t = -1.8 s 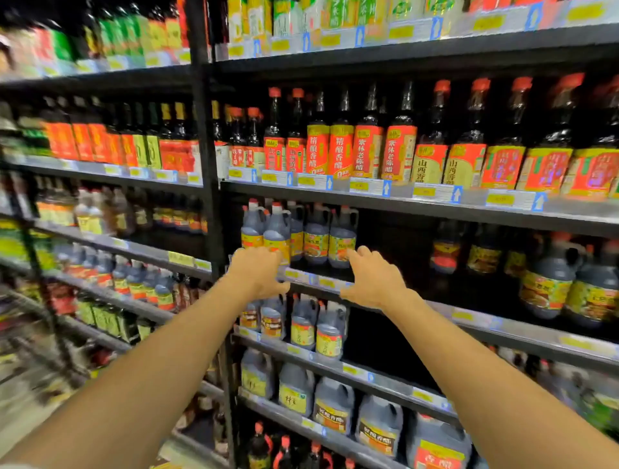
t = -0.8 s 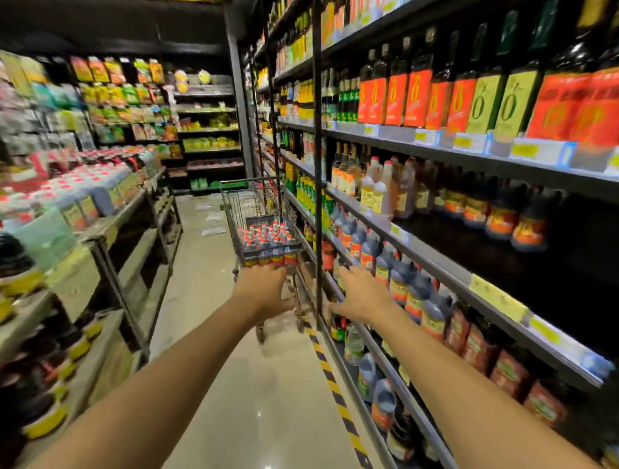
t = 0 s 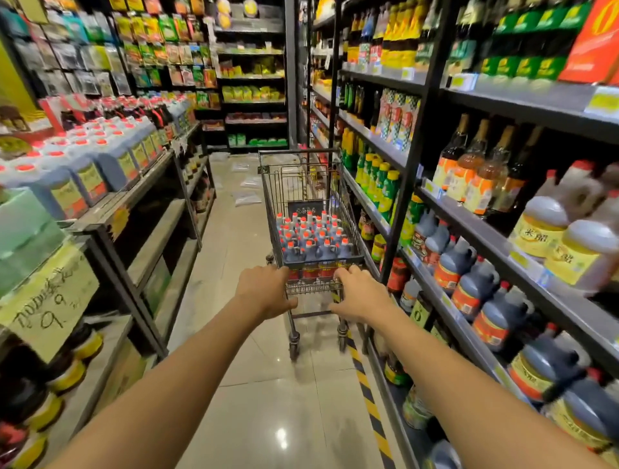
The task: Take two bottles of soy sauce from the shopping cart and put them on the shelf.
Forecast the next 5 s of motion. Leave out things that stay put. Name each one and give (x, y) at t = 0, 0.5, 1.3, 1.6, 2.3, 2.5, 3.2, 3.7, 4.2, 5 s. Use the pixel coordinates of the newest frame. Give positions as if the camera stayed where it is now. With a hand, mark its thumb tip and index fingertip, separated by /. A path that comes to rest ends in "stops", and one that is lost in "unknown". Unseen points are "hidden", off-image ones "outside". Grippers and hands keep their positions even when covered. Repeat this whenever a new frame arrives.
soy sauce jug with red cap and red label: hidden (291, 258) (291, 258) (291, 258) (295, 261) (305, 265) (311, 277) (307, 279) (305, 280) (293, 233)
soy sauce jug with red cap and red label: hidden (308, 257) (308, 257) (308, 257) (308, 257) (308, 257) (308, 257) (308, 257) (308, 257) (305, 243)
left hand: (299, 295)/(286, 272) (284, 233)/(278, 217) (283, 224)/(287, 216) (290, 244)/(299, 237) (294, 250)/(299, 253) (304, 257)/(310, 257) (303, 275)/(317, 268) (300, 276)/(313, 269) (296, 275)/(309, 271) (287, 233)/(299, 224)
right hand: (327, 305)/(335, 276) (311, 240)/(321, 227) (293, 232)/(307, 226) (295, 246)/(310, 242) (312, 255)/(320, 251) (318, 256)/(323, 251) (322, 258)/(326, 254) (314, 256)/(318, 254) (312, 258)/(314, 256) (302, 259)/(309, 254)

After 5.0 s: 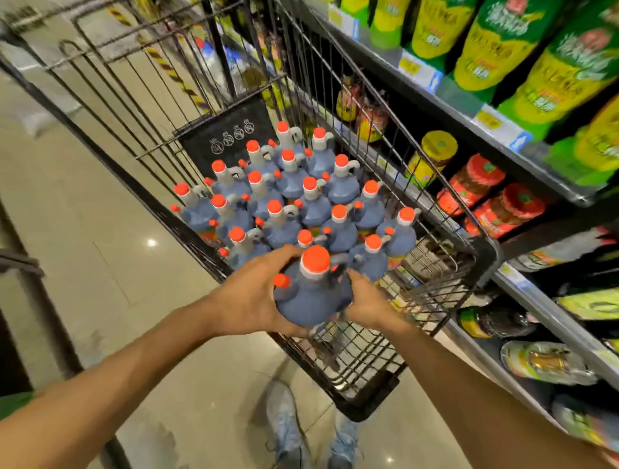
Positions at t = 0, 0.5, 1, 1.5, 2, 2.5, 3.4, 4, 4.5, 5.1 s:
soy sauce jug with red cap and red label: (311, 293) (280, 256) (264, 233) (274, 155) hidden hidden hidden hidden hidden hidden
soy sauce jug with red cap and red label: (308, 246) (318, 298) (320, 296) (458, 246) hidden hidden hidden hidden hidden hidden
left hand: (312, 327)/(316, 260) (296, 290)/(289, 224) (282, 268)/(266, 218) (309, 223)/(267, 152) unknown
right hand: (342, 308)/(338, 274) (310, 304)/(308, 287) (314, 307)/(317, 279) (432, 289)/(431, 218) unknown

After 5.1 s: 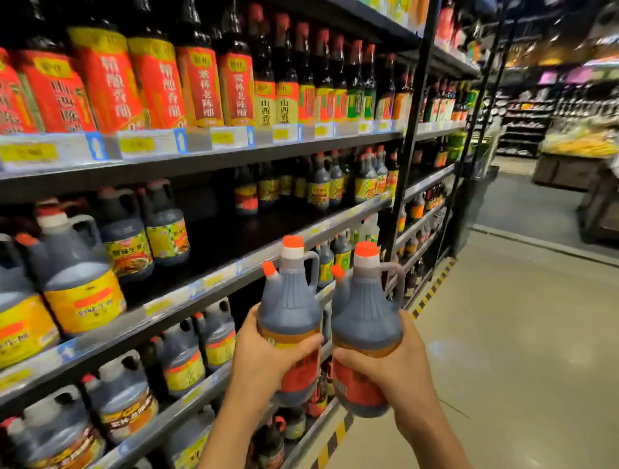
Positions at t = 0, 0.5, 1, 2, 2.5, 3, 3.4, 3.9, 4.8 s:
soy sauce jug with red cap and red label: (289, 326) (262, 221) (246, 202) (230, 223) (230, 220) (213, 218) (212, 216) (211, 216) (221, 213)
soy sauce jug with red cap and red label: (367, 334) (325, 214) (297, 182) (267, 206) (263, 208) (244, 208) (239, 208) (239, 207) (249, 205)
left hand: (318, 341)/(284, 304) (285, 235)/(257, 207) (269, 216)/(241, 201) (245, 228)/(218, 214) (242, 226)/(206, 208) (219, 225)/(186, 205) (217, 219)/(190, 208) (209, 224)/(195, 217) (250, 262)/(220, 247)
right hand: (334, 359)/(369, 313) (306, 231)/(329, 205) (278, 205)/(295, 175) (256, 224)/(260, 202) (261, 232)/(263, 208) (242, 226)/(244, 207) (237, 224)/(241, 205) (236, 220)/(245, 200) (277, 251)/(263, 222)

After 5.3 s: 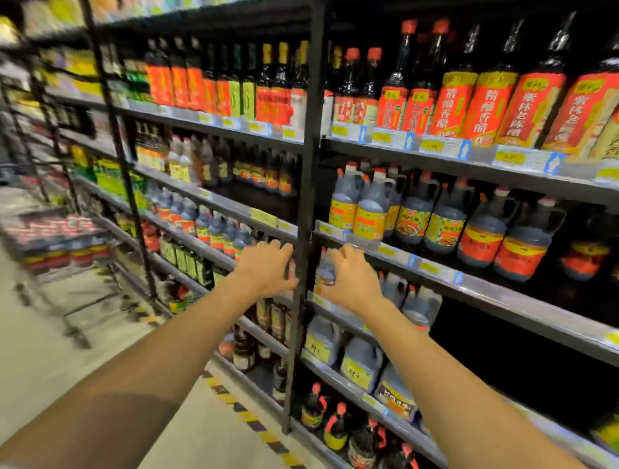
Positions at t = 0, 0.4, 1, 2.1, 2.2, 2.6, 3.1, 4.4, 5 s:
left hand: (298, 277)/(286, 254) (90, 290)/(76, 265) outside outside (1, 189)/outside (40, 198)/(33, 192) (60, 212)/(60, 208) (73, 256)/(81, 252) (71, 260)/(81, 252)
right hand: (319, 284)/(331, 254) (131, 291)/(147, 251) (49, 258)/(62, 230) (26, 191)/(33, 177) (30, 191)/(42, 178) (68, 195)/(77, 188) (81, 211)/(91, 209) (83, 246)/(102, 242) (85, 251)/(99, 244)

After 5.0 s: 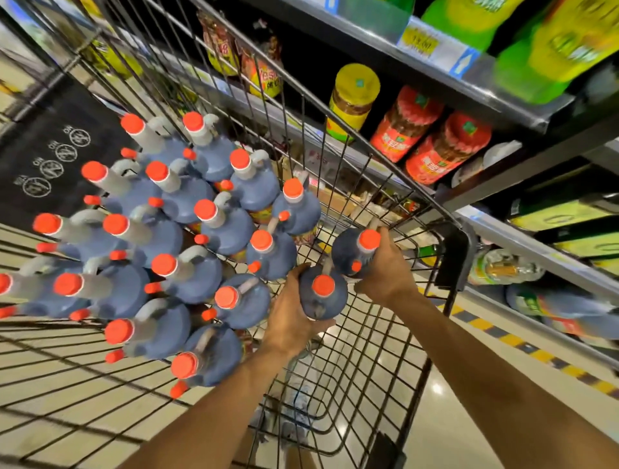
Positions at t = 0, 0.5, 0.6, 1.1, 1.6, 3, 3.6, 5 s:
soy sauce jug with red cap and red label: (323, 292) (323, 292) (323, 292) (323, 293) (305, 285) hidden hidden hidden
soy sauce jug with red cap and red label: (355, 251) (333, 242) (333, 240) (337, 229) (458, 198) hidden hidden hidden
right hand: (351, 282)/(366, 241) (339, 276)/(341, 224) unknown

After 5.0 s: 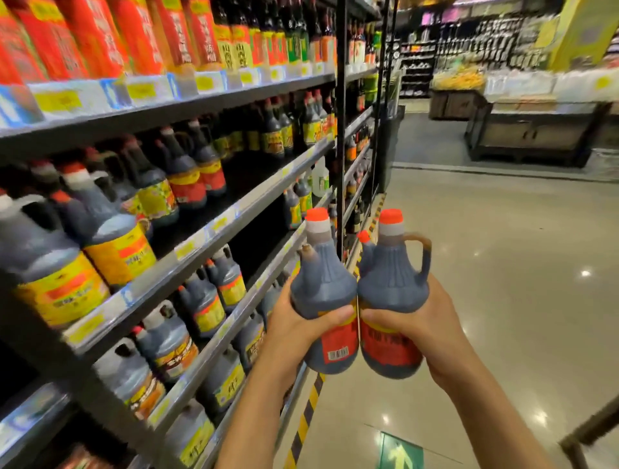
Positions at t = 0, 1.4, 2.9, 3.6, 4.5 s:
soy sauce jug with red cap and red label: (325, 295) (310, 137) (246, 155) (236, 152) (231, 149)
soy sauce jug with red cap and red label: (393, 298) (332, 138) (262, 147) (251, 147) (243, 147)
left hand: (351, 311)/(322, 270) (326, 144)/(303, 128) (258, 157)/(226, 149) (242, 156)/(214, 140) (233, 154)/(217, 139)
right hand: (366, 318)/(383, 275) (325, 146)/(326, 134) (266, 154)/(251, 143) (256, 154)/(249, 140) (245, 150)/(241, 138)

